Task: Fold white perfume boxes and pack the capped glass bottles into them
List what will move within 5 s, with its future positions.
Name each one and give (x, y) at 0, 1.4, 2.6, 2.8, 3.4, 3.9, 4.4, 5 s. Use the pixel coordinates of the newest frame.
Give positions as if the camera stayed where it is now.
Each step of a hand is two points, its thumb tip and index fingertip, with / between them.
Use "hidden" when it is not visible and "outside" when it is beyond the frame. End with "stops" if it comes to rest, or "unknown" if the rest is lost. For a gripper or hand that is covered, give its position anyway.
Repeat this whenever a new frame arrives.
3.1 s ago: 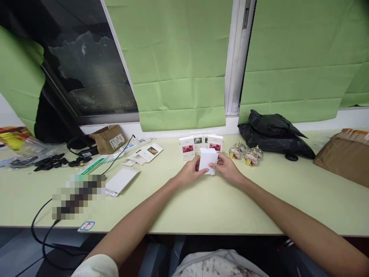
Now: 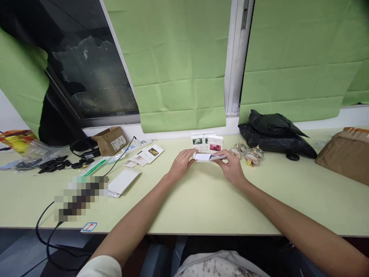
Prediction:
white perfume box with red picture: (195, 155) (195, 155) (202, 157) (204, 157) (203, 156) (204, 157) (203, 162) (206, 166)
left hand: (195, 159)/(199, 151) (194, 158)/(198, 151) (198, 163)/(200, 154) (199, 165)/(203, 157) (198, 164)/(202, 159) (198, 163)/(199, 151) (203, 168)/(203, 155) (203, 167)/(207, 159)
right hand: (214, 158)/(215, 157) (215, 159)/(213, 157) (216, 159)/(213, 157) (216, 159)/(213, 156) (216, 159)/(213, 156) (219, 158)/(216, 156) (217, 161)/(214, 161) (214, 164)/(213, 166)

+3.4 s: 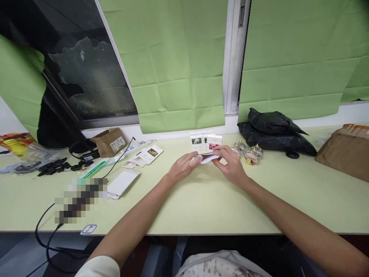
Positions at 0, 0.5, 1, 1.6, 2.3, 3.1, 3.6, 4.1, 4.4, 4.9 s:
white perfume box with red picture: (202, 156) (202, 157) (202, 162) (206, 166) (205, 165) (201, 153) (193, 152) (188, 150) (191, 149) (194, 148)
left hand: (197, 163)/(202, 159) (197, 163)/(198, 151) (202, 167)/(202, 155) (202, 167)/(206, 158) (199, 164)/(203, 155) (197, 157)/(194, 152) (194, 155)/(188, 149) (187, 153)/(182, 148) (187, 155)/(183, 147) (189, 157)/(185, 148)
right hand: (215, 159)/(211, 155) (218, 158)/(215, 155) (216, 161)/(213, 160) (213, 163)/(213, 165) (209, 166)/(209, 164) (213, 160)/(214, 146) (216, 158)/(216, 148) (220, 154)/(228, 140) (217, 154)/(224, 141) (214, 157)/(216, 146)

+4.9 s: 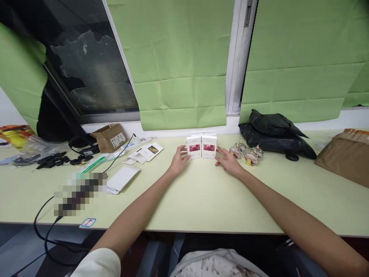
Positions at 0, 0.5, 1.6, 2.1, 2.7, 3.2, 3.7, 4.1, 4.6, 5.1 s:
round glass perfume bottle: (234, 152) (234, 152) (234, 152) (234, 152) (235, 150) (236, 149) (236, 150) (235, 147) (207, 159) (206, 165)
left hand: (189, 155)/(186, 147) (191, 156)/(188, 147) (190, 156)/(186, 145) (192, 156)/(186, 142) (192, 155)/(183, 143) (189, 153)/(181, 141) (188, 153)/(181, 141) (186, 151)/(179, 140) (207, 168)/(203, 158) (208, 168)/(206, 165)
right hand: (215, 156)/(216, 145) (216, 158)/(215, 149) (215, 160)/(211, 155) (215, 160)/(213, 149) (226, 150)/(222, 146) (236, 149)/(236, 143) (236, 150)/(237, 144) (236, 147)/(235, 142) (213, 159)/(208, 152) (210, 163)/(205, 157)

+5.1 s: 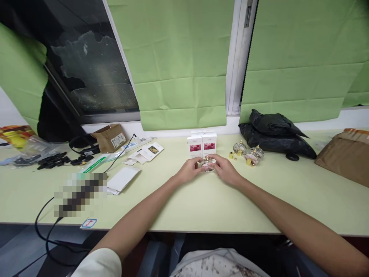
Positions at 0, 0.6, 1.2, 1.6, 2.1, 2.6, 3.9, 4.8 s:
gold spray pump: (235, 158) (235, 158) (226, 158) (220, 158) (212, 158) (212, 159) (212, 160) (213, 163)
right hand: (210, 163)/(205, 157) (215, 157)/(211, 155) (237, 159)/(233, 155) (231, 159)/(231, 158) (214, 158)/(214, 156) (215, 159)/(213, 157) (215, 159)/(214, 157) (215, 161)/(218, 162)

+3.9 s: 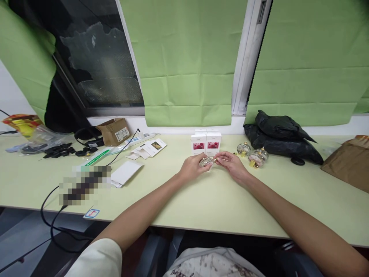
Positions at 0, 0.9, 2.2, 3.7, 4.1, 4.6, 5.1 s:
gold bottle cap: (235, 154) (235, 154) (235, 154) hidden hidden hidden (222, 160)
right hand: (218, 159)/(217, 156) (217, 160)/(221, 162) (216, 161)/(221, 162) (215, 157)/(218, 158) (217, 156)/(215, 156) (231, 158)/(229, 149) (222, 163)/(219, 157)

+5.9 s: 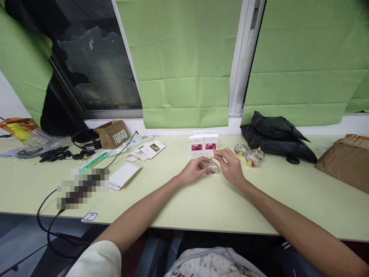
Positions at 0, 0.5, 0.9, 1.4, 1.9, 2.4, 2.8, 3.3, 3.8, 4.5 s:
round glass perfume bottle: (211, 168) (212, 168) (212, 169) (212, 169) (211, 168) (211, 168) (218, 162) (229, 155) stops
gold bottle cap: (216, 154) (213, 157) (212, 160) (212, 160) (212, 159) (212, 159) (219, 155) (231, 147) stops
left hand: (213, 169)/(212, 162) (214, 170)/(215, 163) (215, 170)/(214, 164) (214, 170)/(214, 165) (211, 170)/(211, 166) (206, 168)/(205, 166) (204, 165)/(203, 164) stops
right hand: (217, 156)/(211, 152) (216, 157)/(209, 154) (214, 159)/(209, 157) (214, 160)/(209, 159) (211, 162)/(210, 158) (210, 166)/(211, 159) (218, 160)/(217, 154) (230, 152)/(230, 144) (240, 146)/(240, 142) (252, 151)/(253, 149)

